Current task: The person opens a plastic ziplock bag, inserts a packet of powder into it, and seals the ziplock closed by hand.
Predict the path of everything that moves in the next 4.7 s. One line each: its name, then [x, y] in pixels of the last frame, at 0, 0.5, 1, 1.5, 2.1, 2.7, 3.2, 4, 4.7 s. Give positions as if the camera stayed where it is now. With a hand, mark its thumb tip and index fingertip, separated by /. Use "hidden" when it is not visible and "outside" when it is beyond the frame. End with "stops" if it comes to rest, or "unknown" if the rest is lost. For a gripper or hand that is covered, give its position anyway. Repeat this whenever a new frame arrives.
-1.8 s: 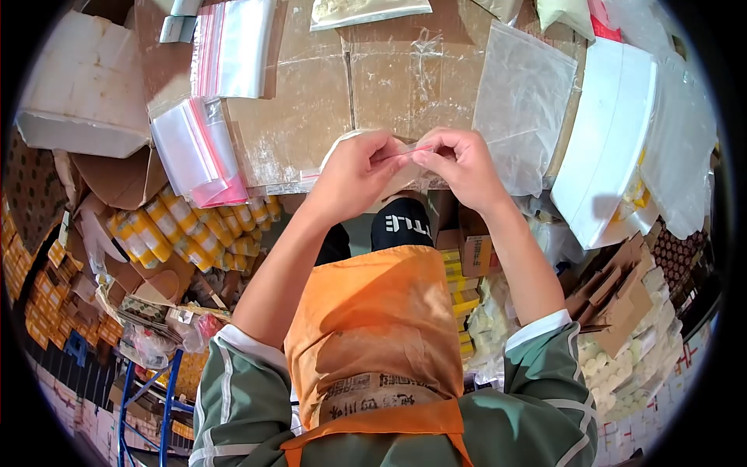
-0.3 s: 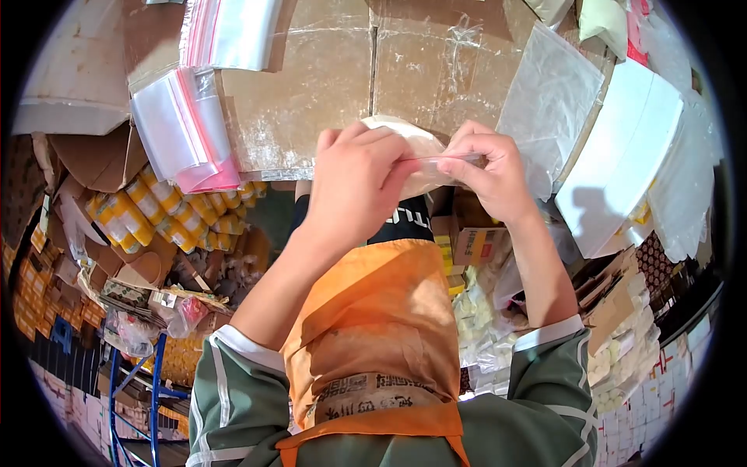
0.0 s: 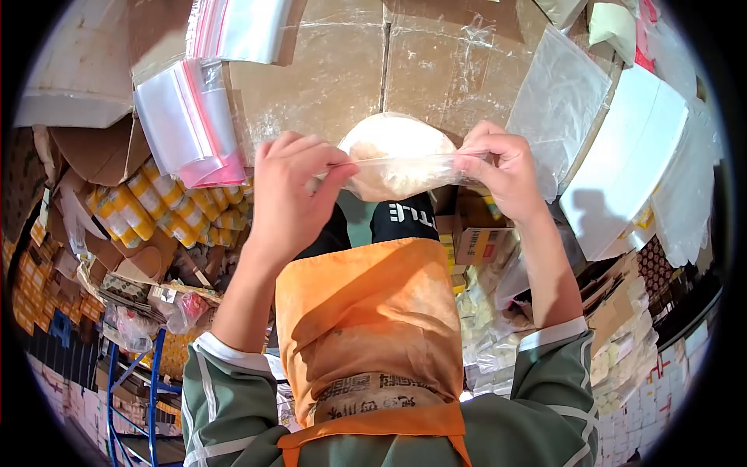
ziplock bag filled with powder: [399, 159] [402, 150] [416, 130] [417, 120] [418, 117] [431, 183] [384, 330] [256, 313] hidden
left hand: [342, 169]/[336, 165] [352, 202]/[334, 133] [365, 100]/[387, 99] [347, 101]/[387, 93] [418, 139]/[397, 83] [425, 226]/[355, 157] [360, 356]/[375, 299] [253, 365]/[244, 321] unknown
right hand: [456, 165]/[458, 162] [473, 169]/[470, 161] [477, 122]/[470, 117] [486, 107]/[461, 97] [410, 148]/[434, 83] [448, 151]/[406, 126] [485, 327]/[335, 305] [254, 298]/[246, 259] unknown

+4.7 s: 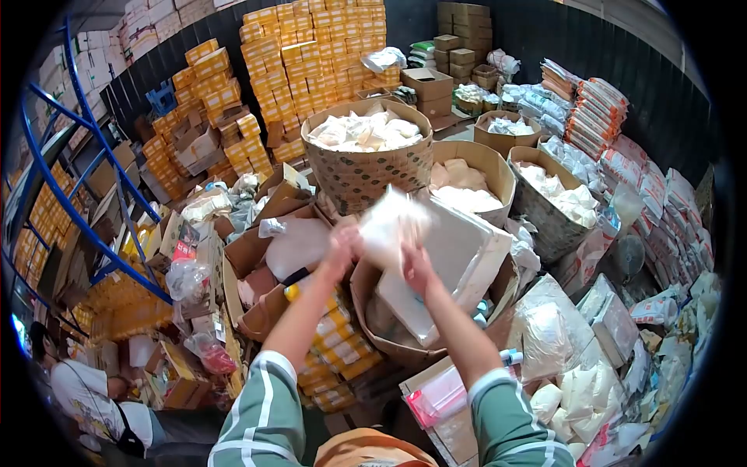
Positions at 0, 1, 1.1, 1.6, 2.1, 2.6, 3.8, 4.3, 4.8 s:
clear ziplock bag with red strip: hidden hidden hidden hidden [443, 392] [468, 364] outside outside outside
left hand: [354, 232]/[356, 226] [393, 403]/[394, 406] [405, 408]/[404, 412] [449, 403]/[448, 388] [445, 394]/[446, 391] [458, 375]/[454, 375] outside outside outside
right hand: [401, 250]/[406, 240] [447, 426]/[444, 427] [452, 436]/[449, 437] outside outside [486, 444]/[483, 442] outside outside outside

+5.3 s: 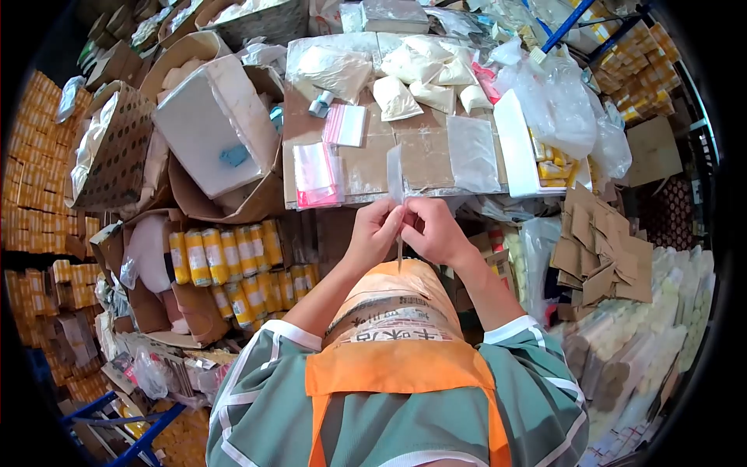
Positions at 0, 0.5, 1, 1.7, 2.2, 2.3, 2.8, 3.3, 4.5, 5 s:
clear ziplock bag with red strip: [396, 187] [429, 193] [520, 208] [546, 203] [439, 163] [428, 156] [427, 143] [429, 113] [403, 157] [402, 165]
packet of cream powder: [396, 99] [396, 99] [396, 99] [396, 99] [396, 99] [396, 99] [396, 99] [396, 99] [393, 104] [379, 114]
left hand: [401, 208]/[400, 220] [433, 235]/[426, 239] [529, 244]/[513, 261] [545, 207]/[539, 216] [407, 162]/[405, 136] [396, 163]/[393, 143] [419, 154]/[416, 161] [430, 140]/[424, 115] [386, 165]/[387, 166] [384, 176]/[384, 177]
right hand: [402, 227]/[411, 223] [431, 249]/[433, 249] [521, 258]/[523, 268] [550, 205]/[550, 201] [476, 178]/[471, 164] [471, 174]/[468, 159] [429, 172]/[426, 166] [411, 118]/[426, 89] [398, 100]/[378, 99] [378, 104]/[373, 107]

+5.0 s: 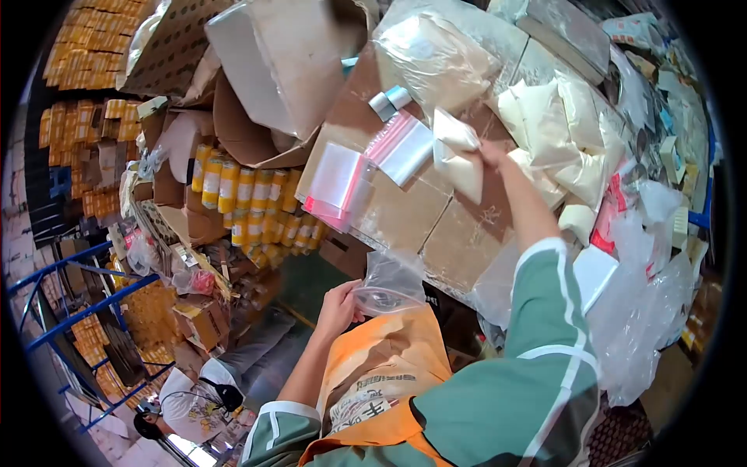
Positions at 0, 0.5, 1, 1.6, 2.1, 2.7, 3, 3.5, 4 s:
clear ziplock bag with red strip: [390, 285] [373, 271] [337, 191] [399, 175] [368, 230] [343, 226] [312, 223] [333, 207] [375, 226]
packet of cream powder: [458, 154] [451, 204] [455, 267] [374, 274] [360, 249] [322, 265] [286, 273] [313, 267] [347, 268]
left hand: [354, 289]/[363, 282] [339, 278]/[350, 273] [325, 188]/[327, 192] [363, 199]/[387, 170] [346, 224]/[379, 236] [318, 242]/[351, 243] [281, 254]/[325, 227] [297, 238]/[325, 209] [338, 238]/[368, 246]
right hand: [464, 144]/[458, 141] [457, 189]/[436, 187] [516, 261]/[444, 210] [397, 261]/[366, 232] [358, 247]/[373, 248] [353, 227]/[360, 213] [300, 251]/[314, 244] [345, 230]/[349, 235] [371, 244]/[374, 241]

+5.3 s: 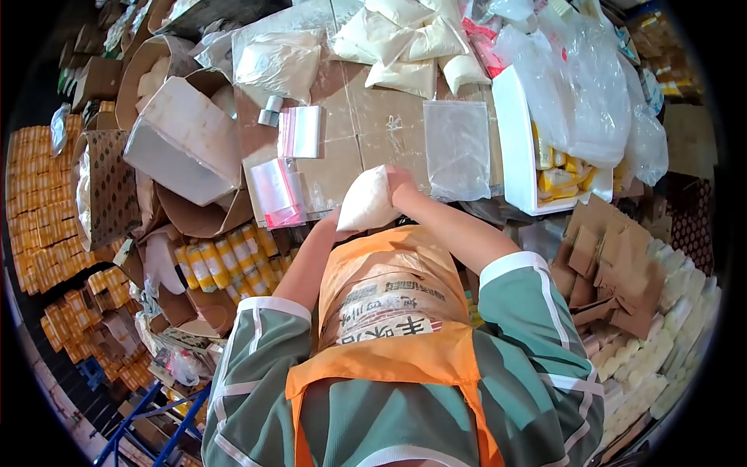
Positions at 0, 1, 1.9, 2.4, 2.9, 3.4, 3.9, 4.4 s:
clear ziplock bag with red strip: [369, 201] [366, 192] [363, 191] [371, 184] [372, 189] [370, 181] [370, 172] [376, 166]
packet of cream powder: [366, 201] [366, 192] [363, 191] [371, 184] [372, 189] [370, 181] [371, 173] [376, 166]
left hand: [365, 198]/[369, 200] [354, 190]/[354, 197] [349, 206]/[358, 195] [348, 200]/[354, 186] [350, 200]/[356, 192] [355, 199]/[351, 196] [367, 180]/[362, 179] [380, 173]/[365, 171]
right hand: [382, 178]/[381, 179] [384, 183]/[382, 182] [384, 194]/[373, 187] [398, 183]/[393, 179] [399, 189]/[394, 186] [394, 175]/[394, 173] [388, 165]/[386, 164] [395, 164]/[393, 160]

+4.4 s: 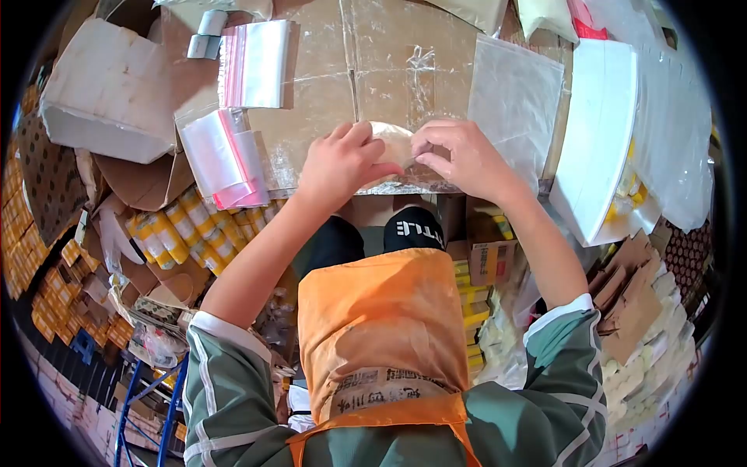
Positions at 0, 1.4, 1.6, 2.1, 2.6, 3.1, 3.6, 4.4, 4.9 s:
clear ziplock bag with red strip: [391, 152] [398, 155] [400, 155] [403, 159] [378, 148] [363, 147] [367, 144] [376, 146] [377, 144]
packet of cream powder: [390, 152] [394, 160] [397, 161] [397, 165] [374, 150] [359, 148] [364, 146] [372, 147] [377, 148]
left hand: [396, 166]/[368, 159] [406, 135]/[387, 139] [406, 126]/[394, 133] [416, 127]/[406, 128] [403, 131]/[397, 133] [353, 159]/[349, 154] [355, 161]/[345, 151] [377, 141]/[371, 141] [370, 131]/[363, 124]
right hand: [428, 155]/[426, 146] [421, 124]/[418, 126] [424, 123]/[421, 126] [423, 123]/[426, 129] [410, 125]/[415, 132] [385, 118]/[391, 123] [391, 114]/[394, 118] [387, 127]/[387, 128] [383, 116]/[385, 122]

